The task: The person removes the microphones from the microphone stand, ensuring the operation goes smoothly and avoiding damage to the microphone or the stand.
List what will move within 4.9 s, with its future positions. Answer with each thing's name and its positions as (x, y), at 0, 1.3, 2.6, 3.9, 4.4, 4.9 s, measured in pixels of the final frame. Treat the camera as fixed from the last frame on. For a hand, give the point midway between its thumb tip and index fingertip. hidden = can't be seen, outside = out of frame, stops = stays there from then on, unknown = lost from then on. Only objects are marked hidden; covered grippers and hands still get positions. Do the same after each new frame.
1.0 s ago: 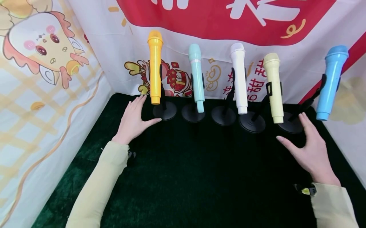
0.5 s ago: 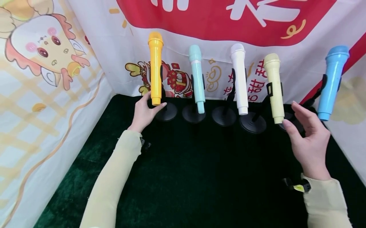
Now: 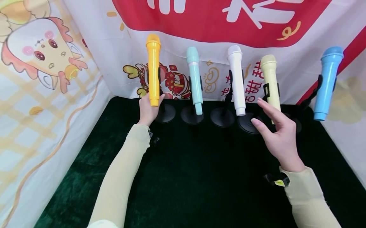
orange microphone: (154, 70) (171, 96) (216, 109) (215, 107) (216, 100) (217, 93)
black microphone stand: (163, 106) (180, 129) (206, 141) stops
left hand: (159, 97) (175, 120) (208, 128) stops
right hand: (253, 109) (239, 112) (227, 113) (210, 105) (211, 98) (212, 91)

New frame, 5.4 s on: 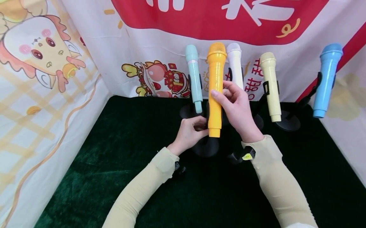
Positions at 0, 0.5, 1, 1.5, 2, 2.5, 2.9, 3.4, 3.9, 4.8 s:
orange microphone: (216, 89) (216, 89) (215, 90) (215, 89) (216, 86) (216, 83) (216, 78) (217, 74) (217, 71) (217, 64)
right hand: (211, 87) (211, 94) (211, 97) (211, 95) (211, 94) (214, 89) (213, 85) (212, 80) (213, 76) (214, 70)

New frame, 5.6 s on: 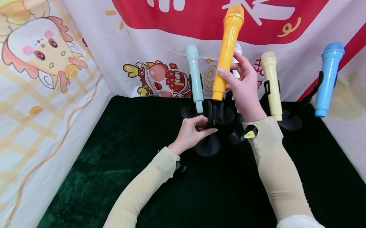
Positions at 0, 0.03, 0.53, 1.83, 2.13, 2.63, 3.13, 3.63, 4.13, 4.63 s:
orange microphone: (227, 52) (228, 52) (236, 56) (261, 75) (271, 77) (291, 84) (305, 92) (313, 104) (303, 122) (297, 137)
right hand: (222, 60) (223, 59) (232, 63) (252, 86) (263, 87) (284, 94) (299, 102) (307, 113) (300, 128) (295, 140)

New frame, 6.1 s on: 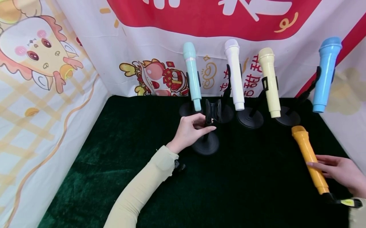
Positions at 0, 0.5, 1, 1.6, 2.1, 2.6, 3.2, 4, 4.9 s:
right hand: (311, 158) (312, 157) (310, 143) (287, 130) (246, 115) (216, 108) (208, 108) (208, 110) (206, 117)

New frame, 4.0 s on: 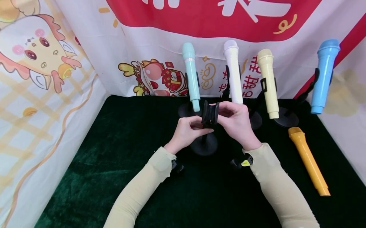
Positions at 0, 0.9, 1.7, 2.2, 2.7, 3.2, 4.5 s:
black microphone stand: (208, 128) (206, 131) (183, 127) (148, 120) (129, 107) (121, 101) (119, 100)
left hand: (207, 125) (206, 127) (183, 120) (147, 111) (126, 98) (117, 92) (116, 96)
right hand: (207, 111) (205, 118) (207, 119) (205, 116) (197, 104) (193, 94) (189, 95)

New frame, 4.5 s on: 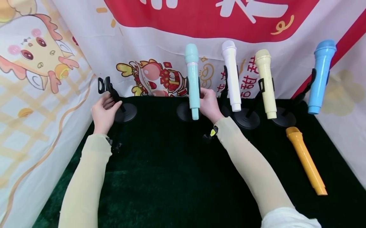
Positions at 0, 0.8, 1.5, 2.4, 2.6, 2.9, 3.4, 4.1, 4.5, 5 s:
mint green microphone: (193, 80) (200, 88) (207, 104) (206, 120) (207, 121) (206, 121) (206, 121) (206, 122) (206, 120) (206, 117)
black microphone stand: (189, 106) (193, 114) (199, 129) (199, 141) stops
left hand: (114, 97) (130, 105) (164, 113) (185, 126) (186, 127) (189, 128) (197, 131) (201, 130) stops
right hand: (187, 95) (193, 105) (199, 118) (202, 132) (202, 132) (205, 126) (216, 112) (204, 115) (202, 111) (203, 108)

